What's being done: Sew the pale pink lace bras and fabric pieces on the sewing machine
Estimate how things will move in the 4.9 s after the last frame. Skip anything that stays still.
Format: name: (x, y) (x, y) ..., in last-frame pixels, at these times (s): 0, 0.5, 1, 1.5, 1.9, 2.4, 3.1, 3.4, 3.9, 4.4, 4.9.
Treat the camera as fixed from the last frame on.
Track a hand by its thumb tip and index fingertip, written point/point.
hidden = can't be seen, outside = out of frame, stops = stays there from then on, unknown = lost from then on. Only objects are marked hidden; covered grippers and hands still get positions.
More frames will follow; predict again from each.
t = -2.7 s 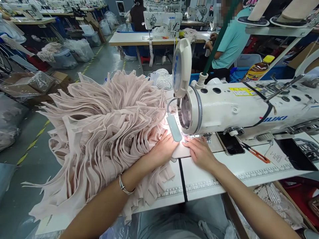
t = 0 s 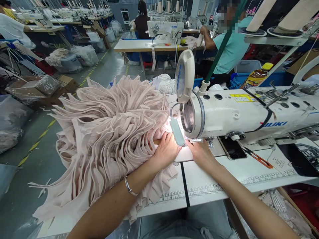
pale pink lace bra: (175, 141) (171, 134) (163, 127) hidden hidden hidden hidden hidden hidden hidden hidden
pale pink lace bra: hidden hidden (176, 155) (172, 152) (178, 159) (176, 151) (180, 150) (182, 151) (174, 146) stops
left hand: (180, 145)/(177, 143) (172, 137)/(175, 134) (172, 146)/(171, 148) (164, 172)/(164, 175) (172, 166)/(171, 172) (166, 162)/(173, 163) (171, 151)/(172, 153) (174, 150)/(179, 146) (180, 156)/(184, 150) (180, 159)/(186, 150) (183, 156)/(186, 151)
right hand: (195, 148)/(184, 142) (194, 148)/(185, 144) (182, 155)/(179, 153) (187, 155)/(181, 154) (185, 159)/(181, 158) (187, 154)/(191, 157) (191, 148)/(188, 150) (195, 148)/(191, 149) (188, 145)/(188, 148) (190, 148)/(189, 150) (188, 153)/(187, 149)

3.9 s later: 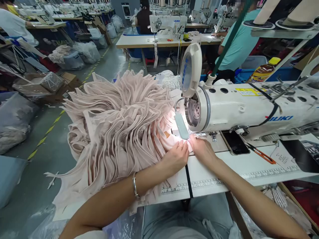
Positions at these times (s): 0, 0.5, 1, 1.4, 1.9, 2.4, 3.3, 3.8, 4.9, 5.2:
pale pink lace bra: (177, 141) (177, 142) (178, 141) (180, 143) (183, 144) (183, 142) (182, 141) stops
left hand: (183, 151)/(187, 145) (183, 153)/(190, 145) (186, 150)/(189, 146) (181, 147)/(184, 150) (189, 150)/(193, 144) (187, 148)/(190, 144) (185, 146)/(189, 143) (183, 143)/(183, 144) (184, 150)/(182, 153) (184, 147)/(183, 148)
right hand: (191, 141)/(191, 143) (194, 143)/(192, 145) (192, 148)/(190, 144) (190, 147)/(186, 141) (198, 143)/(189, 140) (198, 143)/(188, 139) (198, 142)/(188, 140) (199, 143)/(187, 140) (192, 143)/(190, 148) (196, 146)/(189, 145)

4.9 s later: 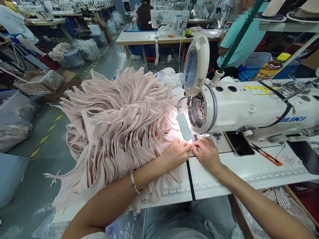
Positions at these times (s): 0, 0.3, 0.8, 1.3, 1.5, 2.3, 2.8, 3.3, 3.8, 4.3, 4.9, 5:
pale pink lace bra: (180, 141) (181, 142) (185, 146) (186, 146) (186, 147) (185, 144) (180, 135) (179, 135) (179, 134) (178, 133) (176, 129) (174, 123)
left hand: (186, 150)/(184, 153) (186, 148)/(185, 149) (183, 146)/(185, 147) (184, 146)/(186, 145) (183, 145)/(187, 143) (184, 141)/(186, 137) (182, 139)/(182, 142) (186, 139)/(187, 137) (185, 139)/(186, 134) (185, 138)/(185, 137) (181, 137)/(184, 135) (177, 131)/(180, 128)
right hand: (195, 143)/(192, 148) (198, 147)/(191, 146) (200, 146)/(191, 148) (199, 146)/(191, 148) (199, 146)/(190, 145) (199, 143)/(188, 140) (199, 140)/(193, 140) (202, 143)/(191, 138) (200, 144)/(189, 138) (200, 144)/(190, 141) (200, 143)/(189, 140) (195, 141)/(190, 143)

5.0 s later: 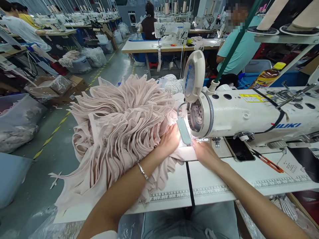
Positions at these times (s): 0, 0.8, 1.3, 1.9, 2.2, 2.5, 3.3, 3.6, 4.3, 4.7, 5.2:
pale pink lace bra: (174, 127) (170, 121) hidden hidden hidden hidden hidden hidden hidden hidden hidden
pale pink lace bra: hidden (181, 157) (175, 156) (181, 149) (181, 150) (186, 152) (186, 149) (181, 146) (177, 146) (179, 146) (183, 147)
left hand: (177, 135)/(181, 132) (188, 130)/(179, 140) (174, 170)/(173, 171) (177, 143)/(178, 149) (177, 142)/(176, 147) (181, 149)/(180, 154) (184, 156)/(190, 149) (184, 155)/(188, 148) (186, 159)/(193, 151) (188, 156)/(192, 148) (183, 152)/(184, 155)
right hand: (195, 145)/(191, 147) (193, 144)/(192, 141) (187, 166)/(182, 161) (219, 138)/(215, 139) (208, 148)/(203, 145) (199, 150)/(195, 152) (204, 149)/(199, 151) (204, 146)/(200, 145) (196, 147)/(195, 150) (196, 155)/(190, 145) (197, 147)/(190, 146)

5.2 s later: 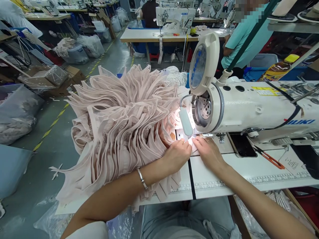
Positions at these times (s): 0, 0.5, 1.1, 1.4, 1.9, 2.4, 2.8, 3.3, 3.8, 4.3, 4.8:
left hand: (185, 147)/(186, 151) (193, 151)/(197, 143) (191, 148)/(195, 142) (191, 147)/(194, 142) (190, 146)/(194, 141) (184, 143)/(186, 144) (184, 141)/(187, 140) (186, 147)/(185, 151) (186, 146)/(187, 149) (187, 147)/(186, 151) (185, 146)/(188, 144)
right hand: (200, 143)/(192, 141) (203, 144)/(191, 138) (204, 144)/(191, 137) (204, 143)/(191, 137) (203, 143)/(191, 137) (204, 143)/(191, 140) (204, 143)/(193, 139) (194, 145)/(194, 148) (198, 145)/(193, 146) (201, 150)/(190, 147) (203, 146)/(192, 148)

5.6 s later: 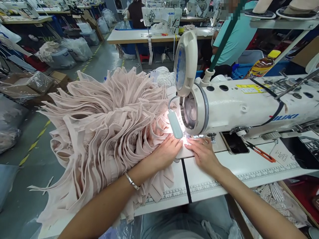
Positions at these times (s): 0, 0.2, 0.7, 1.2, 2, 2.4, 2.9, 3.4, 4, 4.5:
pale pink lace bra: (181, 147) (181, 148) (182, 147) (177, 139) (176, 136) (175, 136) (174, 134) (174, 133) (168, 124) (162, 116)
left hand: (175, 148)/(182, 145) (177, 146)/(182, 142) (178, 140)/(182, 139) (178, 141)/(178, 137) (181, 141)/(180, 133) (180, 141)/(181, 133) (180, 142)/(180, 132) (180, 141)/(180, 133) (171, 134)/(176, 131) (170, 185)/(160, 182)
right hand: (196, 147)/(184, 147) (196, 146)/(185, 145) (196, 146)/(184, 140) (195, 142)/(187, 136) (199, 143)/(187, 136) (198, 144)/(186, 137) (197, 144)/(185, 136) (198, 144)/(185, 136) (189, 141)/(185, 137) (186, 155)/(182, 154)

